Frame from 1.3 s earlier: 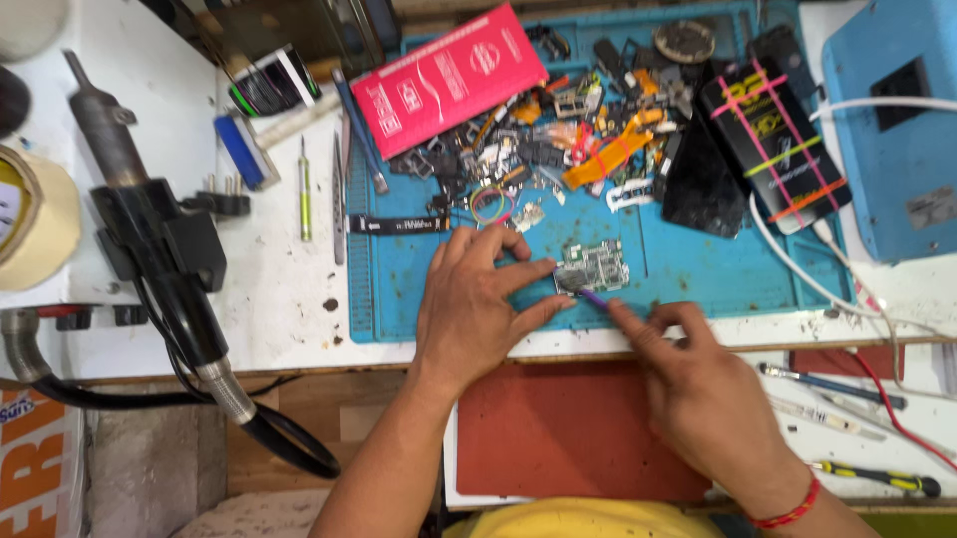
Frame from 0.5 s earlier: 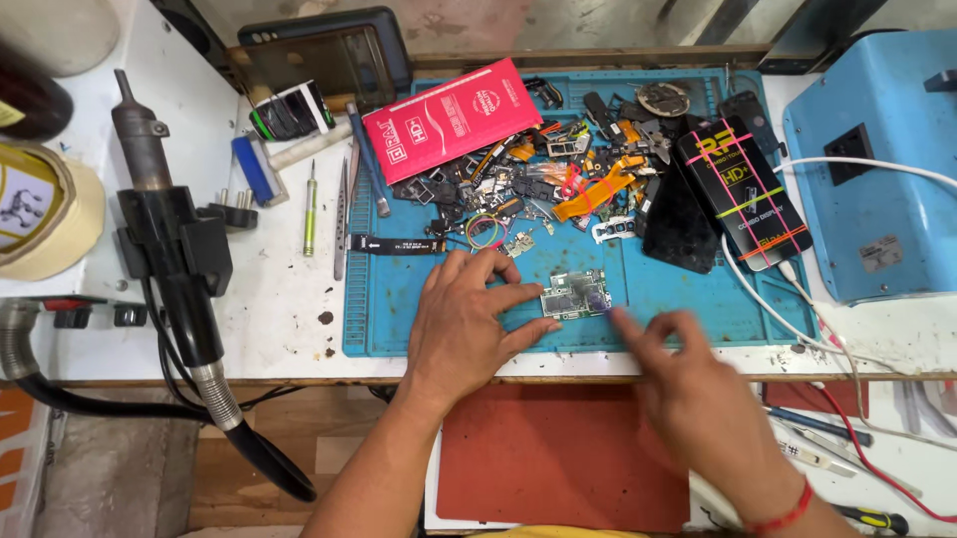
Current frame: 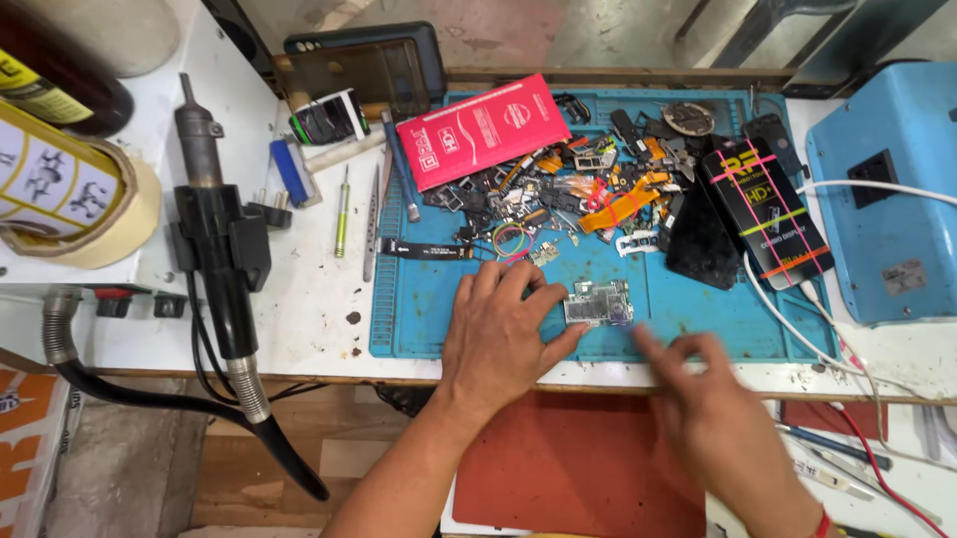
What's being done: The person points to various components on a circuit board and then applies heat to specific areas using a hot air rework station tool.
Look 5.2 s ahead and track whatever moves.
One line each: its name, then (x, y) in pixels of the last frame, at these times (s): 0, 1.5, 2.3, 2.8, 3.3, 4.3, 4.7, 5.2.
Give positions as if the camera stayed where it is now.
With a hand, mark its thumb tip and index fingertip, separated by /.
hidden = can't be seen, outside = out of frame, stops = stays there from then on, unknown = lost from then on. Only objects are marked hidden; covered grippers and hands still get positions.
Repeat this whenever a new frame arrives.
purple toothbrush: (630, 324) (614, 323) (627, 323) (606, 325) (617, 285) (603, 328) (627, 316) (605, 323)
right hand: (662, 396)/(638, 326) (665, 386)/(628, 318) (676, 389)/(631, 325) (657, 386)/(621, 323) (670, 344)/(642, 284) (643, 384)/(614, 329) (669, 386)/(633, 320) (666, 390)/(624, 327)

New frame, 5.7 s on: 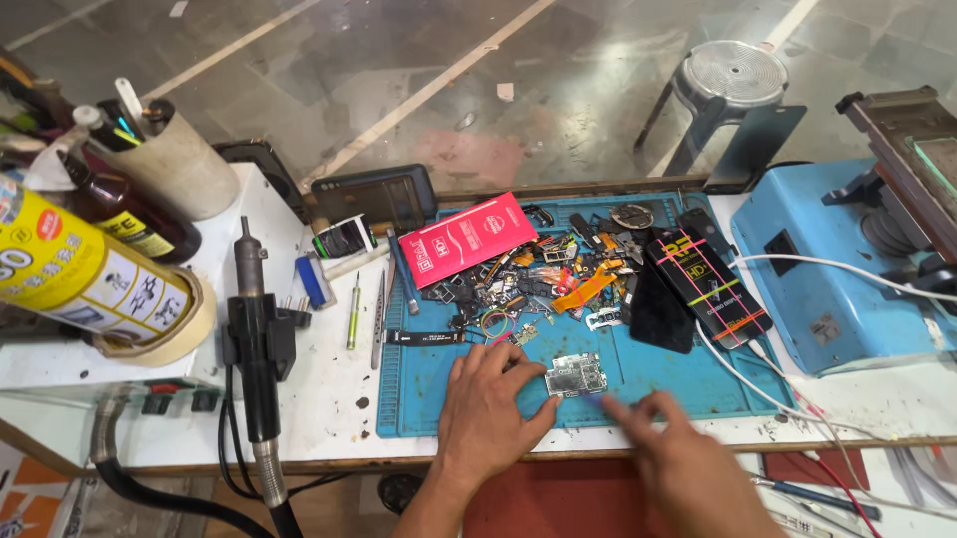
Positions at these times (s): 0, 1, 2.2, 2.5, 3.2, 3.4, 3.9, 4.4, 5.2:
purple toothbrush: (594, 395) (606, 373) (593, 393) (581, 408) (575, 400) (586, 387) (576, 393) (602, 368) (583, 394)
left hand: (554, 403)/(541, 373) (555, 406)/(539, 377) (557, 407)/(542, 379) (559, 411)/(547, 375) (563, 410)/(547, 389) (559, 420)/(554, 392) (566, 422)/(556, 397) (564, 422)/(557, 398) (573, 401)/(551, 361)
right hand: (637, 447)/(600, 395) (647, 423)/(621, 371) (662, 451)/(607, 392) (644, 465)/(592, 403) (628, 456)/(589, 401) (638, 455)/(593, 394) (635, 456)/(587, 394) (647, 415)/(606, 355) (640, 458)/(593, 395)

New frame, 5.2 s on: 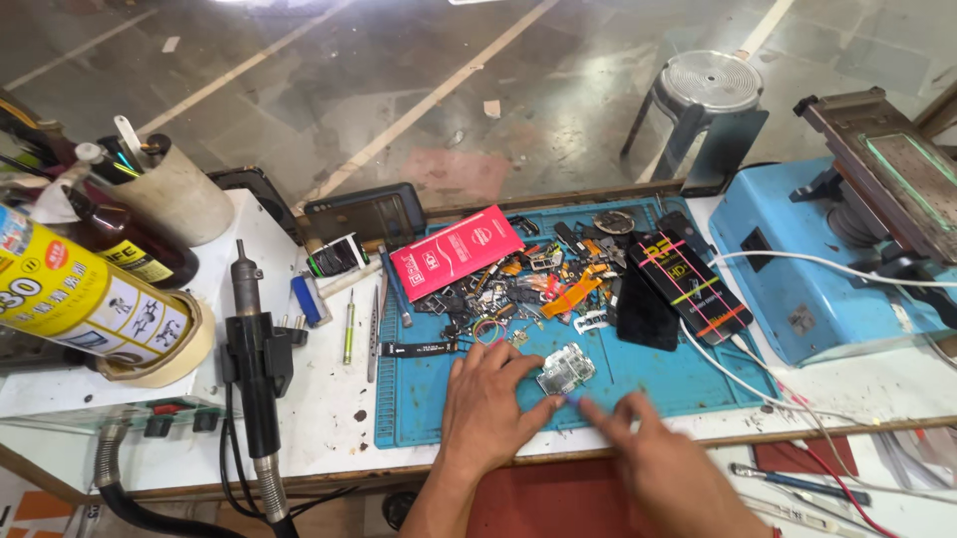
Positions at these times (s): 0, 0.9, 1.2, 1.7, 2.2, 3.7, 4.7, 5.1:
purple toothbrush: (573, 398) (598, 374) (575, 400) (572, 410) (582, 378) (591, 381) (571, 417) (559, 391)
left hand: (561, 403)/(539, 365) (549, 409)/(535, 383) (552, 406)/(537, 381) (555, 412)/(536, 384) (551, 393)/(533, 367) (548, 419)/(531, 394) stops
right hand: (630, 459)/(582, 398) (644, 429)/(607, 369) (630, 455)/(580, 397) (630, 467)/(581, 406) (639, 439)/(590, 377) (643, 435)/(607, 383) (618, 467)/(579, 413) (616, 445)/(579, 393)

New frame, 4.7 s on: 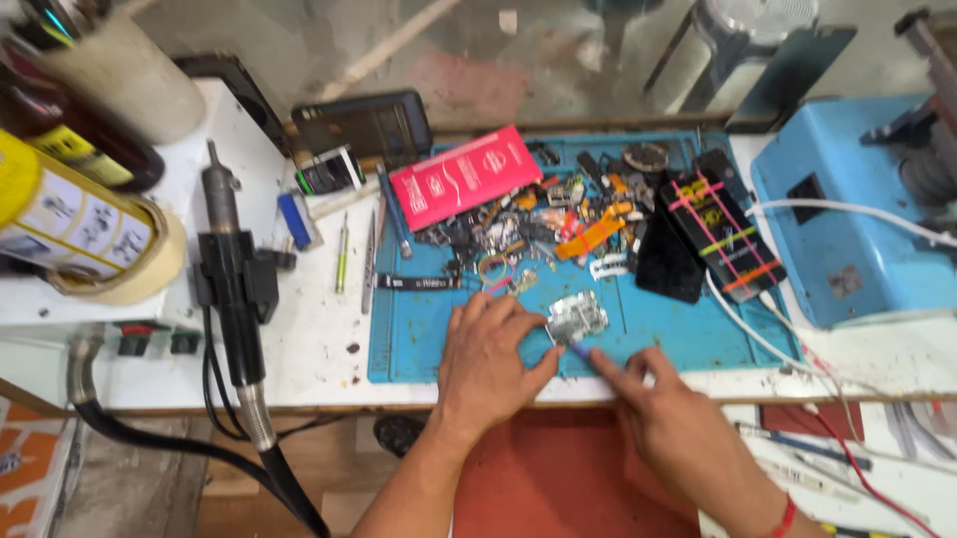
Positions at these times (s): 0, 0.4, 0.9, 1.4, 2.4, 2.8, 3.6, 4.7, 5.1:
purple toothbrush: (580, 350) (568, 323) (608, 318) (604, 319) (590, 345) (610, 314) (575, 344) (602, 321) (599, 313)
right hand: (625, 400)/(589, 346) (624, 379)/(589, 326) (654, 377)/(623, 313) (652, 384)/(609, 313) (634, 404)/(592, 342) (658, 376)/(623, 312) (634, 410)/(588, 341) (645, 377)/(612, 319) (636, 382)/(600, 325)

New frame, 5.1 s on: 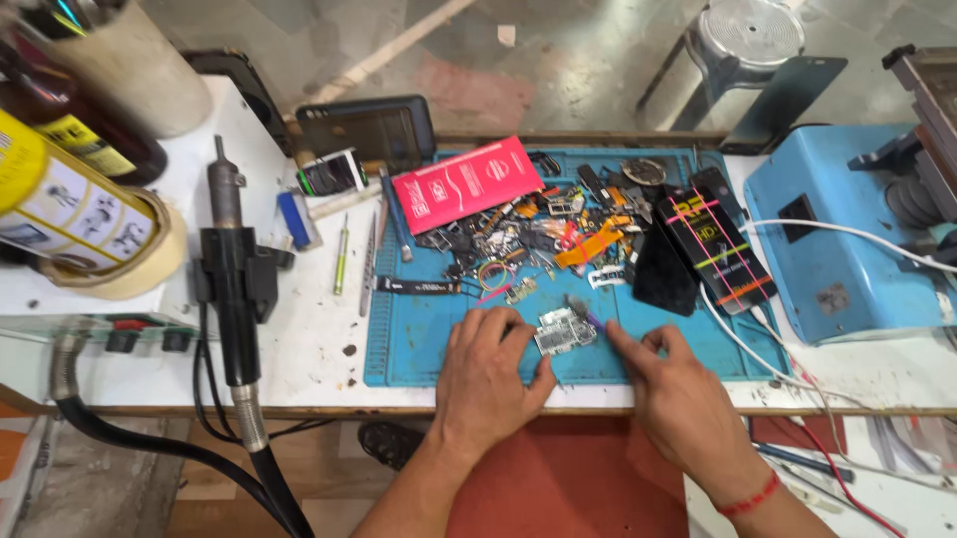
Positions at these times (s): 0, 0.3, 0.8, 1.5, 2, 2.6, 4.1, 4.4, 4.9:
purple toothbrush: (597, 321) (592, 329) (598, 332) (600, 330) (582, 328) (584, 343) (592, 332) (577, 349) (572, 354)
right hand: (630, 391)/(598, 333) (633, 385)/(605, 332) (637, 386)/(607, 334) (649, 385)/(614, 326) (633, 392)/(594, 331) (628, 407)/(589, 345) (637, 393)/(604, 329) (623, 408)/(584, 344) (632, 408)/(581, 344)

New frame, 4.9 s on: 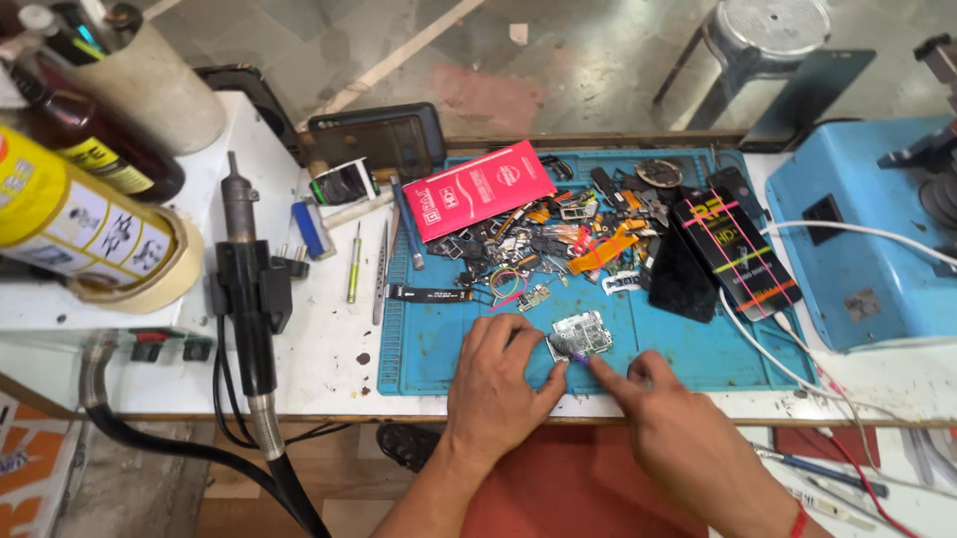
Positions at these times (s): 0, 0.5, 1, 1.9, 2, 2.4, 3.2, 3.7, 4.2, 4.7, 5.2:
purple toothbrush: (582, 359) (592, 349) (612, 342) (602, 349) (600, 352) (582, 369) (575, 366) (603, 353) (611, 334) (591, 333) (573, 356)
left hand: (562, 368)/(541, 336) (572, 379)/(563, 352) (703, 414)/(661, 378) (698, 450)/(674, 390) (635, 444)/(608, 378) (568, 370)/(548, 329) (557, 371)/(541, 342) (552, 374)/(538, 346) (553, 375)/(538, 349) (556, 376)/(541, 338) (556, 368)/(535, 327)
right hand: (643, 414)/(590, 349) (634, 396)/(604, 350) (658, 385)/(630, 347) (641, 416)/(618, 354) (646, 405)/(617, 354) (636, 434)/(591, 368) (628, 426)/(588, 366) (646, 409)/(608, 351) (658, 380)/(624, 331) (645, 391)/(605, 334) (631, 407)/(581, 349)

